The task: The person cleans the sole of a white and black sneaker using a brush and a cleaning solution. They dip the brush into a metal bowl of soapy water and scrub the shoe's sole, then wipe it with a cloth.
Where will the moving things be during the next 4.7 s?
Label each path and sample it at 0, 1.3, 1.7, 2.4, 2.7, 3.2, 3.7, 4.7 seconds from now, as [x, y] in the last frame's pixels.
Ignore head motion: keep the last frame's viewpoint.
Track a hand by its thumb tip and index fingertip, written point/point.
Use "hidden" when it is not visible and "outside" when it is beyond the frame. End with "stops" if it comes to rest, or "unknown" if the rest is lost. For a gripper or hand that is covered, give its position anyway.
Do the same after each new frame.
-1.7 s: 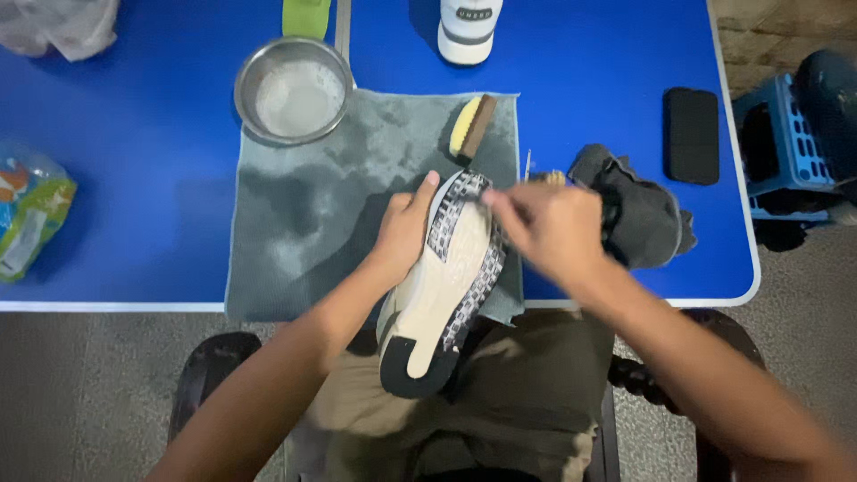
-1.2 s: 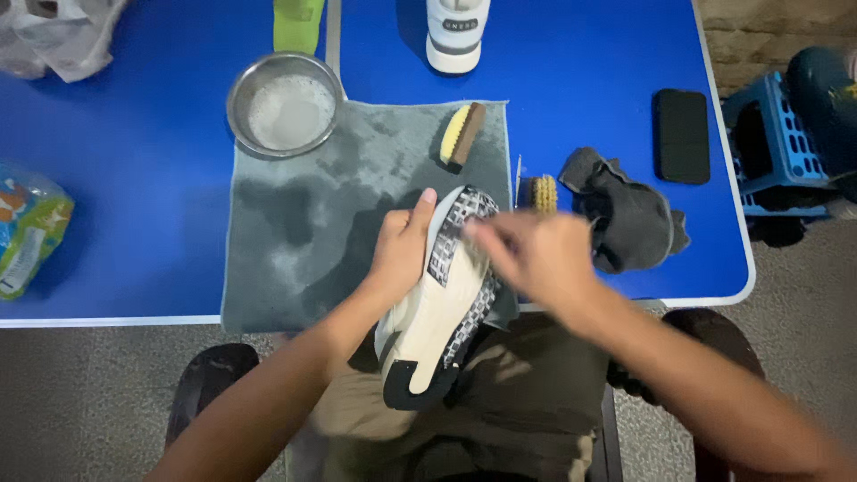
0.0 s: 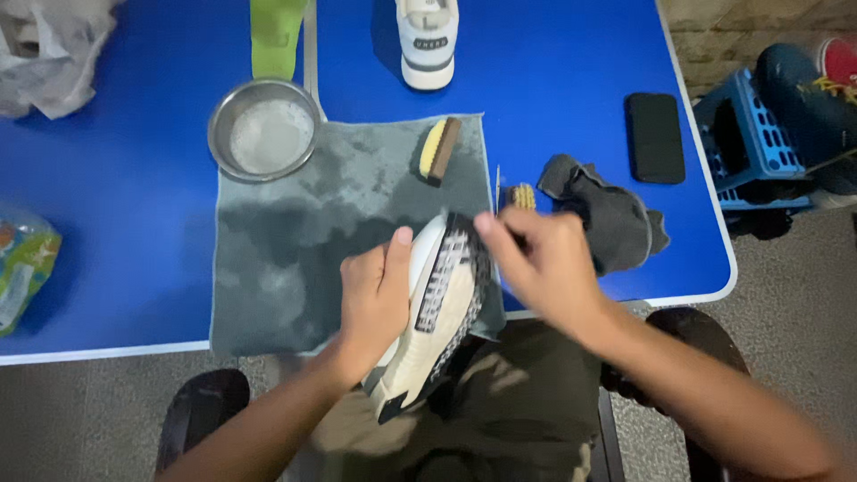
white sneaker with black and cream sole: [431, 315] [420, 326] [423, 328] [433, 333] [436, 321] [439, 327] [449, 328] [448, 345]
small black long-handled brush: [512, 236] [502, 233] [512, 238] [493, 256] [498, 243] [499, 244] [505, 237] [508, 275]
left hand: [402, 227]/[405, 285] [419, 236]/[404, 287] [409, 231]/[395, 289] [432, 258]/[413, 296] [429, 258]/[414, 297] [436, 267]/[421, 304] [440, 293]/[427, 316] [448, 284]/[434, 318]
right hand: [495, 211]/[502, 247] [479, 228]/[502, 267] [488, 215]/[518, 255] [478, 218]/[520, 258] [480, 214]/[514, 256] [488, 204]/[521, 252] [497, 211]/[537, 252] [490, 225]/[538, 268]

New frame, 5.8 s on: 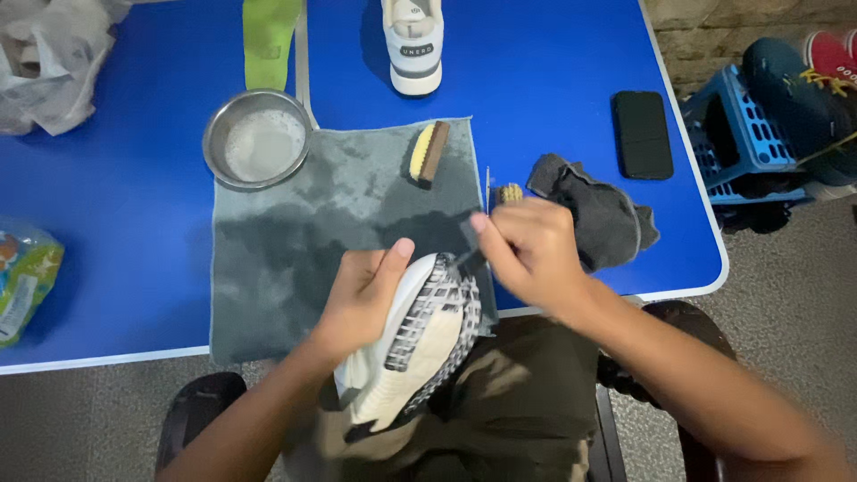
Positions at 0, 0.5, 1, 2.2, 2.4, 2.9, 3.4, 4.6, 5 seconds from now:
white sneaker with black and cream sole: [412, 345] [382, 335] [385, 315] [357, 264] [356, 249] [389, 215] [373, 206] [419, 250] [420, 241]
small black long-handled brush: [475, 252] [458, 254] [451, 246] [446, 273] [458, 253] [495, 240] [487, 292] [480, 221] [501, 200]
left hand: [401, 237]/[381, 294] [420, 233]/[408, 263] [392, 187]/[400, 215] [283, 176]/[326, 178] [259, 186]/[302, 181] [347, 207]/[398, 204] [429, 269]/[388, 209] [428, 293]/[427, 240] [428, 276]/[417, 233]
right hand: [475, 211]/[512, 259] [444, 232]/[488, 253] [444, 226]/[472, 255] [418, 366]/[421, 266] [401, 376]/[421, 241] [409, 312]/[455, 219] [401, 308]/[467, 282] [452, 227]/[489, 248] [456, 208]/[487, 229]

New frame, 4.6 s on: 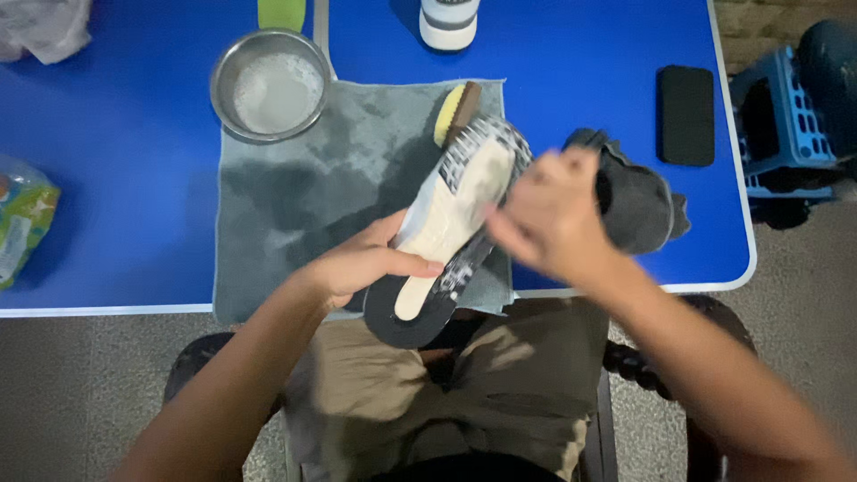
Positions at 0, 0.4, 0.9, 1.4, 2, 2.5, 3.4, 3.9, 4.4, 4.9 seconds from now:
white sneaker with black and cream sole: [446, 230] [447, 220] [456, 228] [448, 203] [451, 194] [459, 198] [464, 224] [442, 231] [441, 238] [429, 242]
small black long-handled brush: [516, 204] [540, 182] [506, 226] [558, 182] [557, 184] [580, 147] [589, 145] [573, 164] [563, 180] [589, 164]
left hand: [457, 279]/[453, 220] [456, 260]/[442, 211] [465, 269]/[457, 219] [456, 252]/[448, 214] [460, 242]/[447, 207] [468, 244]/[452, 206] [455, 264]/[453, 219] [423, 266]/[437, 229] [431, 262]/[443, 240] [398, 276]/[415, 247]
right hand: [485, 208]/[521, 234] [489, 188]/[520, 212] [471, 230]/[501, 250] [510, 173]/[546, 212] [522, 156]/[547, 202] [540, 136]/[565, 192] [543, 138]/[577, 180] [518, 177]/[561, 204] [509, 181]/[551, 207] [543, 153]/[584, 199]

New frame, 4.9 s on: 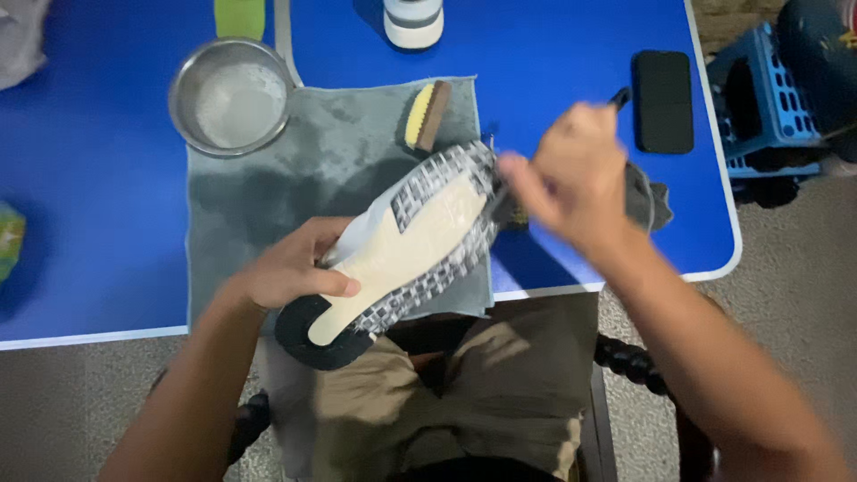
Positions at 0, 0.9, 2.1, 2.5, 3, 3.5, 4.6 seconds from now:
white sneaker with black and cream sole: [396, 252] [402, 241] [420, 212] [420, 208] [417, 209] [428, 209] [429, 221]
small black long-handled brush: [552, 163] [548, 159] [504, 190] [495, 208] [487, 209] [488, 241] [485, 200]
left hand: [363, 290]/[383, 257] [376, 284]/[389, 256] [417, 237]/[411, 217] [413, 238]/[411, 220] [415, 238]/[411, 219] [416, 239]/[412, 221] [429, 240]/[427, 226]
right hand: [503, 155]/[550, 200] [495, 155]/[543, 194] [436, 208]/[480, 228] [438, 204]/[478, 230] [437, 215]/[477, 239] [428, 240]/[459, 261] [421, 215]/[462, 235]

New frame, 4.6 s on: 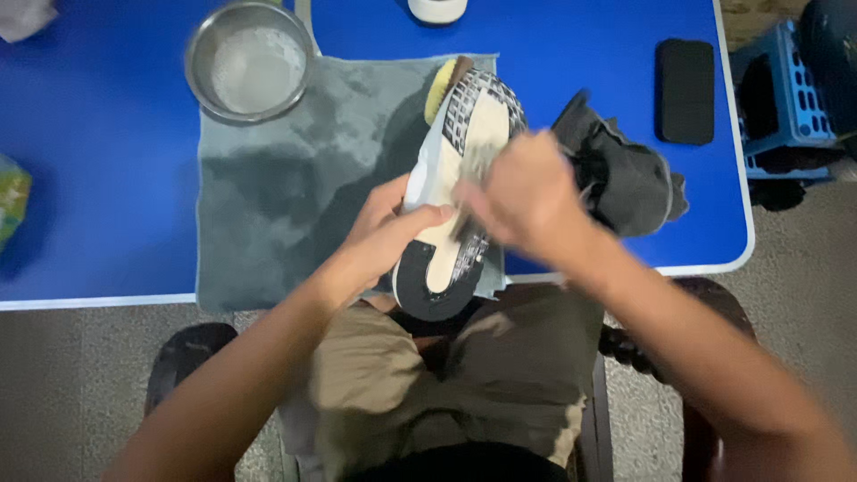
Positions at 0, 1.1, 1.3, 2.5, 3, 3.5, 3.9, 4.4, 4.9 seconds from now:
white sneaker with black and cream sole: [453, 194] [426, 154] [399, 123] outside outside outside outside [401, 181] [429, 218]
small black long-handled brush: [516, 171] [574, 123] [557, 106] [277, 54] [293, 44] [248, 35] [302, 52] [511, 133] [440, 251]
left hand: [453, 212]/[449, 200] [419, 211]/[408, 198] [387, 200]/[375, 163] [28, 76]/outside [50, 62]/outside [61, 67]/[9, 66] [70, 72]/[10, 36] [375, 192]/[381, 181] [421, 221]/[417, 222]
right hand: [450, 183]/[488, 207] [595, 83]/[577, 142] [559, 128]/[535, 119] [292, 57]/[295, 60] [310, 50]/[305, 52] [263, 53]/[248, 40] [325, 70]/[320, 59] [515, 113]/[533, 138] [422, 237]/[461, 240]

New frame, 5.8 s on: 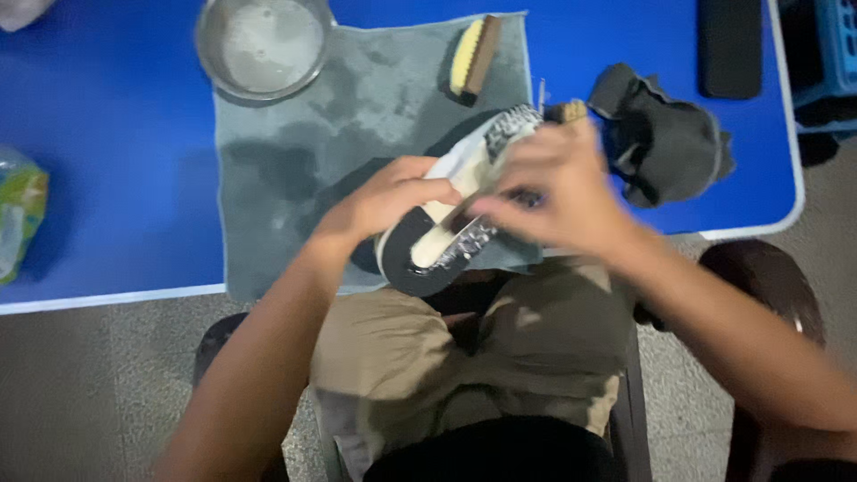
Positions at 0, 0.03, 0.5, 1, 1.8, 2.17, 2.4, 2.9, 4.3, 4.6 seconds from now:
small black long-handled brush: [502, 201] [479, 228] [505, 204] [465, 243] [491, 208] [474, 240] [509, 205] [546, 160] [548, 145] [549, 141]
right hand: [468, 206]/[504, 200] [457, 221]/[491, 213] [453, 232]/[488, 224] [440, 235]/[470, 228] [464, 213]/[488, 212] [457, 228]/[478, 229] [479, 206]/[502, 207] [499, 181]/[518, 188] [517, 152]/[534, 163] [513, 154]/[528, 164]

